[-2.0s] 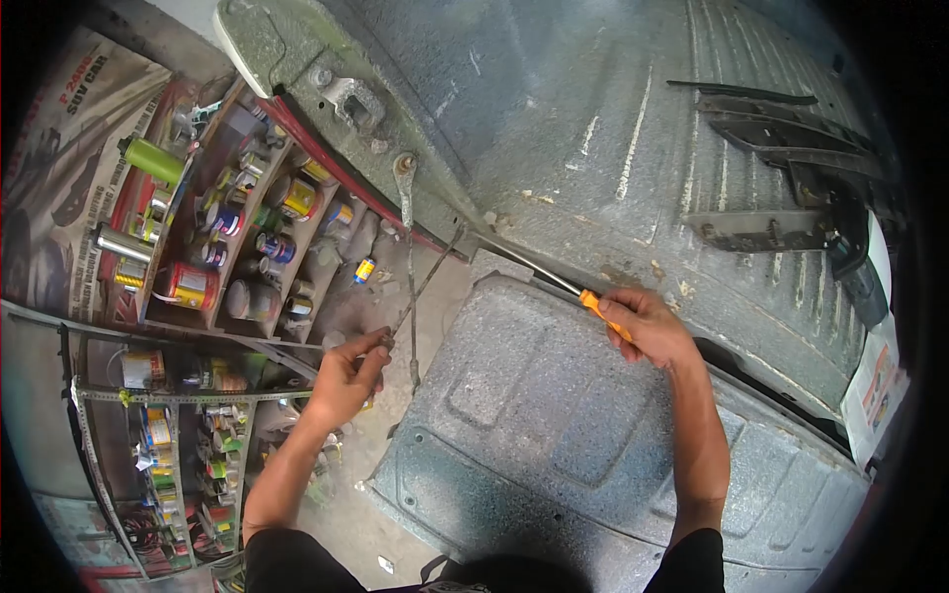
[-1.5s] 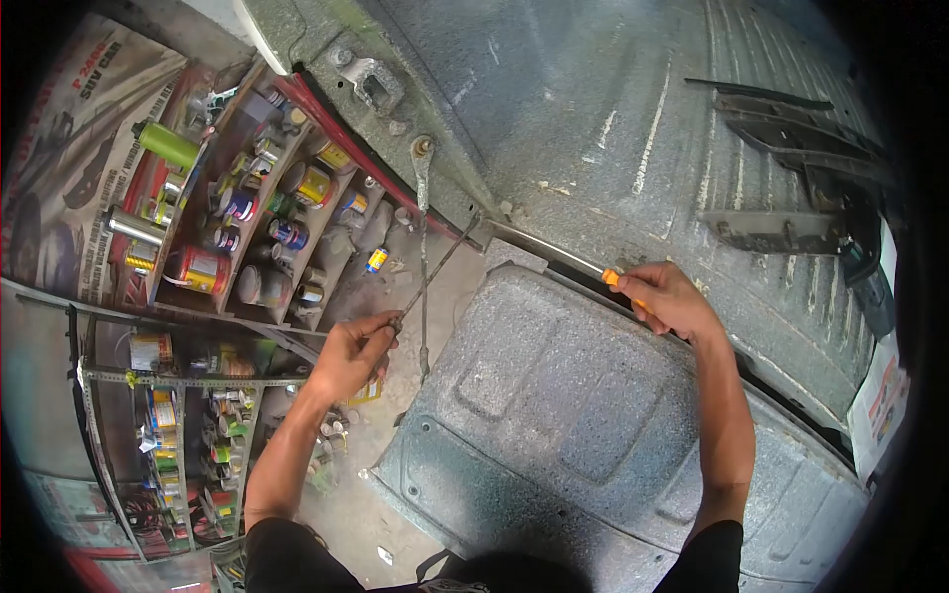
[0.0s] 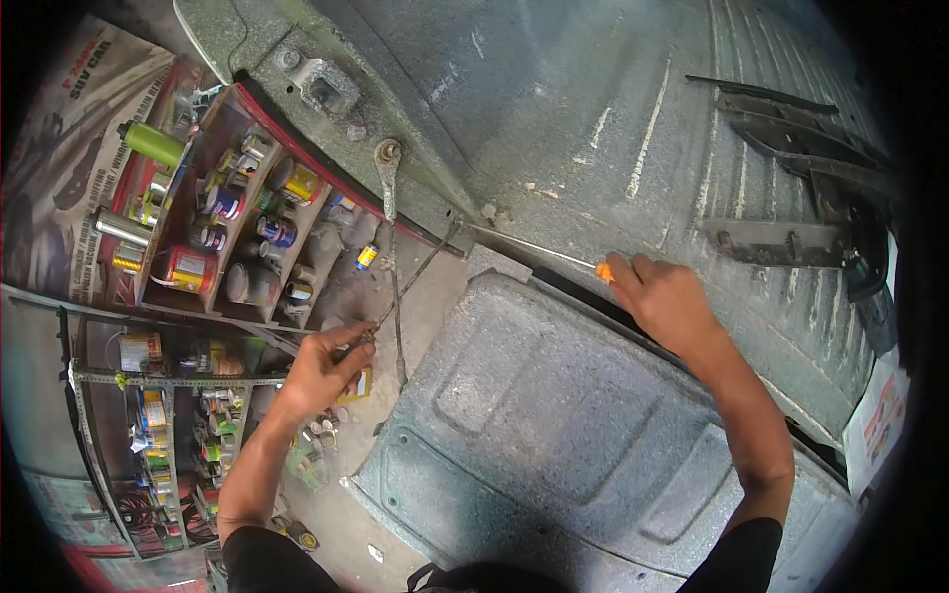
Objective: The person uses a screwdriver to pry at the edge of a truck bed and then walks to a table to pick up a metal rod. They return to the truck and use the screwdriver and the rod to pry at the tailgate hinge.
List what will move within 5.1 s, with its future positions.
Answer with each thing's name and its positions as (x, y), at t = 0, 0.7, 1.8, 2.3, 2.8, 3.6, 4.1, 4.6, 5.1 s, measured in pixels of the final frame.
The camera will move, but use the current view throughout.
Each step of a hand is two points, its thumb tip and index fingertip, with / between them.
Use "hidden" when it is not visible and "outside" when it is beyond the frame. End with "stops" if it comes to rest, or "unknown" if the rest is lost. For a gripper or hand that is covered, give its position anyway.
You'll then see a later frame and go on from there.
orange-handled screwdriver: (571, 259) (573, 257) (608, 330) (614, 341) (615, 340) (621, 394) (587, 296) (590, 311) (593, 351)
long dark metal rod with dark handle: (400, 296) (415, 284) (414, 368) (434, 359) (376, 318) (383, 251) (395, 205) (402, 200) (393, 276)
left hand: (371, 351)/(374, 332) (384, 340)/(386, 321) (391, 418)/(391, 398) (425, 407)/(419, 389) (356, 373)/(352, 334) (342, 279)/(350, 252) (358, 220)/(355, 196) (348, 187)/(337, 160) (372, 296)/(356, 272)
right hand: (613, 291)/(613, 263) (608, 288)/(625, 274) (635, 378)/(640, 373) (631, 389)/(630, 390) (638, 400)/(640, 389) (626, 417)/(630, 404) (616, 326)/(617, 310) (622, 355)/(623, 340) (612, 385)/(613, 369)

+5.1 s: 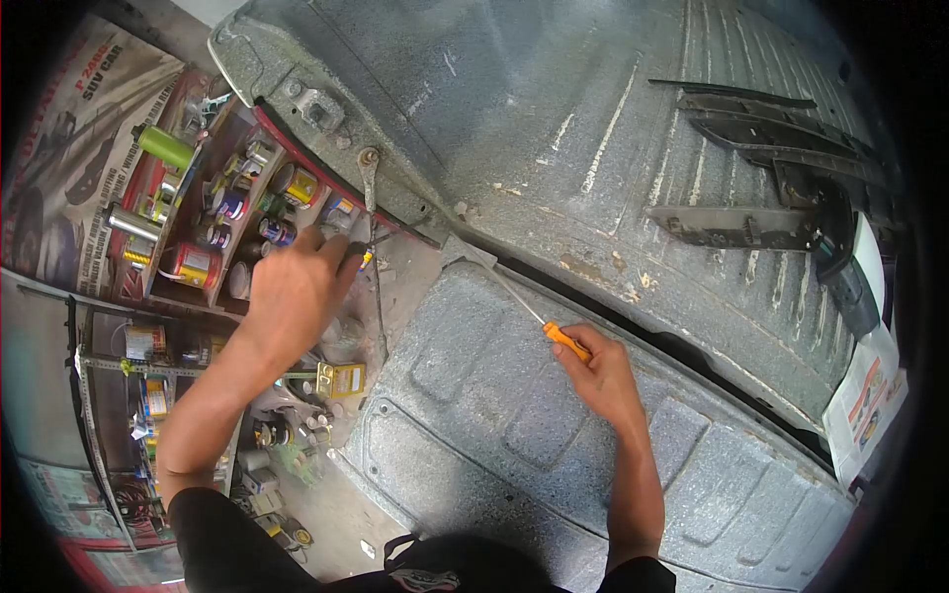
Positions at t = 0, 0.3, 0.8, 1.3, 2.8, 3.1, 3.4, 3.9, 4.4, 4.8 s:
orange-handled screwdriver: (540, 319) (545, 321) (538, 326) (545, 341) (544, 338) (541, 340) (536, 308) (542, 274) (541, 281) (533, 284)
long dark metal rod with dark handle: (366, 248) (372, 248) (368, 254) (367, 253) (364, 255) (362, 257) (358, 255) (389, 280) (374, 253) (376, 241)
left hand: (351, 262)/(339, 245) (353, 274)/(339, 261) (346, 278)/(335, 262) (348, 279)/(339, 260) (330, 284)/(320, 267) (327, 288)/(318, 271) (323, 288)/(315, 270) (342, 307)/(339, 285) (336, 298)/(328, 276) (334, 277)/(328, 252)
right hand: (556, 348)/(560, 336) (562, 352)/(565, 340) (556, 358)/(560, 346) (554, 361)/(557, 350) (553, 358)/(557, 349) (550, 358)/(554, 348) (549, 333)/(554, 323) (566, 296)/(569, 291) (568, 310)/(569, 305) (559, 310)/(562, 304)

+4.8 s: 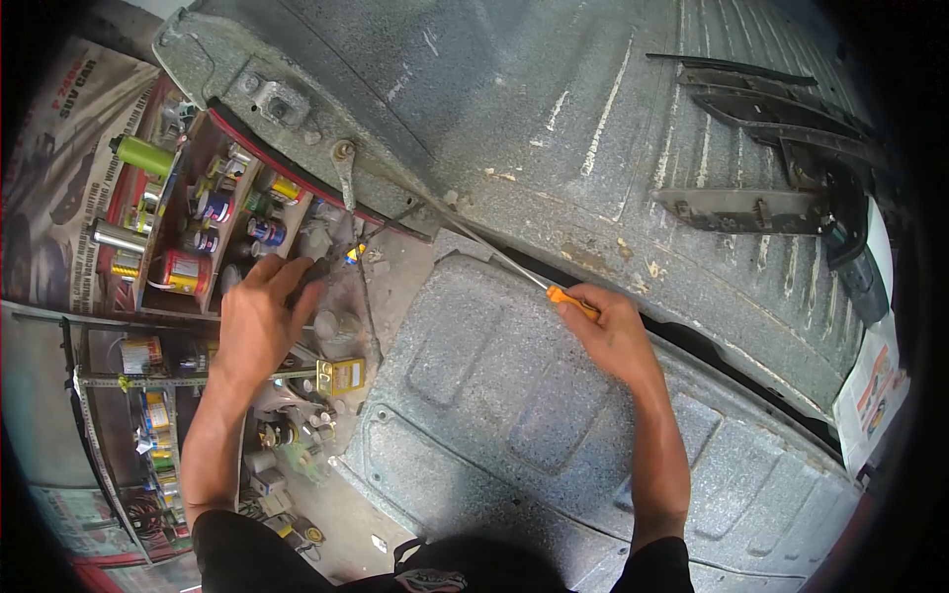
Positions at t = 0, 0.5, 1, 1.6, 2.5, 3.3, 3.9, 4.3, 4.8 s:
orange-handled screwdriver: (534, 280) (531, 275) (518, 264) (519, 263) (525, 262) (533, 283) (517, 275) (509, 272) (513, 267)
long dark metal rod with dark handle: (356, 245) (356, 233) (357, 231) (357, 227) (355, 225) (383, 223) (366, 411) (451, 452) (408, 477)
left hand: (312, 288)/(304, 261) (307, 263)/(303, 242) (306, 265)/(303, 242) (304, 262)/(301, 238) (303, 259)/(302, 236) (321, 251)/(318, 232) (354, 438)/(346, 419) (455, 460)/(445, 444) (423, 210)/(436, 203)
right hand: (563, 309)/(566, 301) (549, 295)/(552, 289) (551, 283)/(552, 293) (553, 279)/(552, 291) (559, 268)/(549, 292) (553, 299)/(540, 298) (547, 310)/(548, 285) (543, 295)/(554, 307) (548, 292)/(554, 291)

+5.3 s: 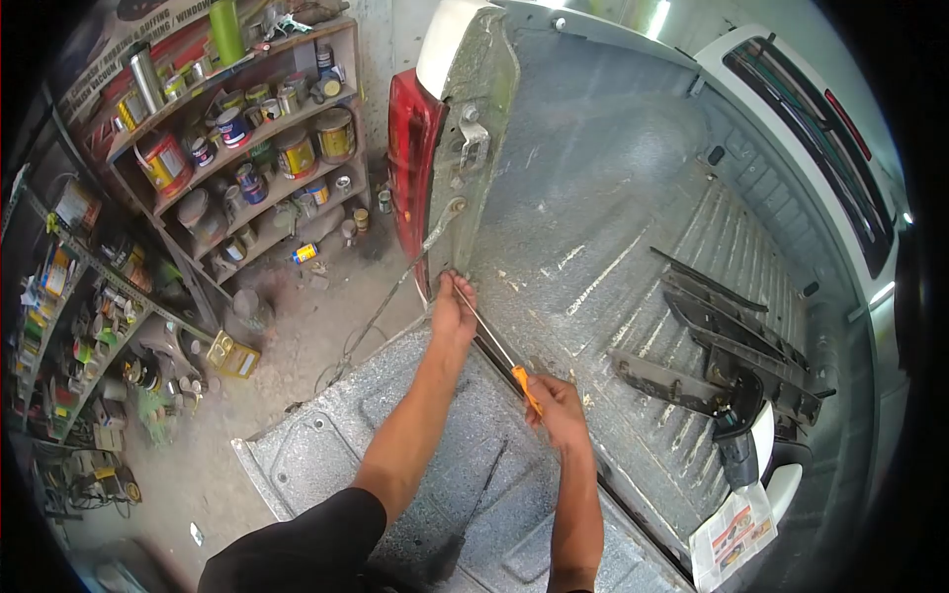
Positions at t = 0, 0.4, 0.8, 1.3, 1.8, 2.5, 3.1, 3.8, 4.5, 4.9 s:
orange-handled screwdriver: (503, 351) (506, 344) (499, 346) (498, 351) (503, 367) (569, 491) (538, 498) (535, 495) (516, 517) (515, 476)
left hand: (441, 273)/(452, 272) (440, 276)/(452, 274) (443, 277)/(452, 276) (444, 275)/(452, 275) (443, 277)/(450, 275) (444, 276)/(443, 278) (445, 275)/(445, 276) (445, 281)/(451, 278) (417, 443)/(424, 438) (400, 476)/(411, 463)
right hand: (529, 380)/(519, 390) (526, 379)/(536, 374) (519, 384)/(525, 370) (517, 383)/(524, 372) (515, 410)/(528, 400) (552, 533)/(552, 536) (525, 540)/(532, 537) (524, 536)/(532, 532) (512, 556)/(522, 550) (507, 531)/(513, 509)

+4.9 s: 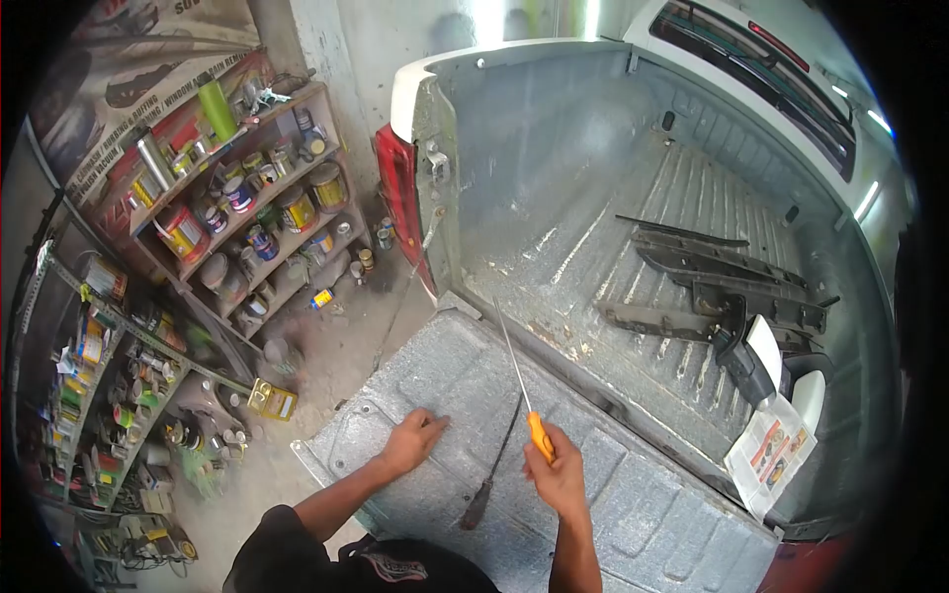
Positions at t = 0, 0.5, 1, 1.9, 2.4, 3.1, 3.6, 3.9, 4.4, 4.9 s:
orange-handled screwdriver: (525, 396) (519, 280) (507, 243) (509, 229) (513, 223) (513, 226) (515, 219) (514, 225) stops
left hand: (440, 435)/(446, 421) (451, 354)/(450, 332) (472, 279)/(473, 267) (464, 342)/(465, 335) (475, 307)/(486, 308) (475, 199)/(484, 203) (476, 195)/(485, 199) (473, 192)/(481, 194) (472, 189)/(483, 185) (468, 193)/(476, 185)
right hand: (530, 444)/(532, 427) (543, 322)/(544, 314) (536, 276)/(536, 276) (535, 258)/(537, 258) (549, 259)/(556, 239) (559, 286)/(568, 258) (559, 266)/(569, 240) (563, 273)/(566, 255) (567, 259)/(561, 264) (556, 257)/(553, 264)

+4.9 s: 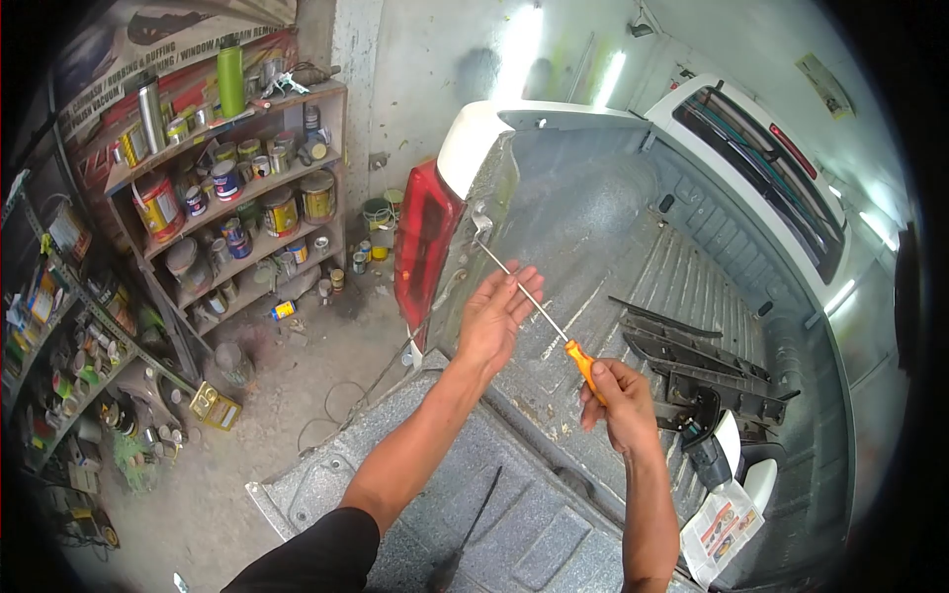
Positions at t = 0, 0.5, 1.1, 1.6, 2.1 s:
left hand: (512, 273)/(518, 264) (458, 248)/(462, 247) (460, 243)/(471, 243) (468, 245)/(473, 243) (479, 244)/(476, 241)
right hand: (595, 366)/(583, 367) (587, 372)/(596, 355) (593, 358)/(604, 345) (587, 370)/(600, 351) (590, 365)/(598, 343)

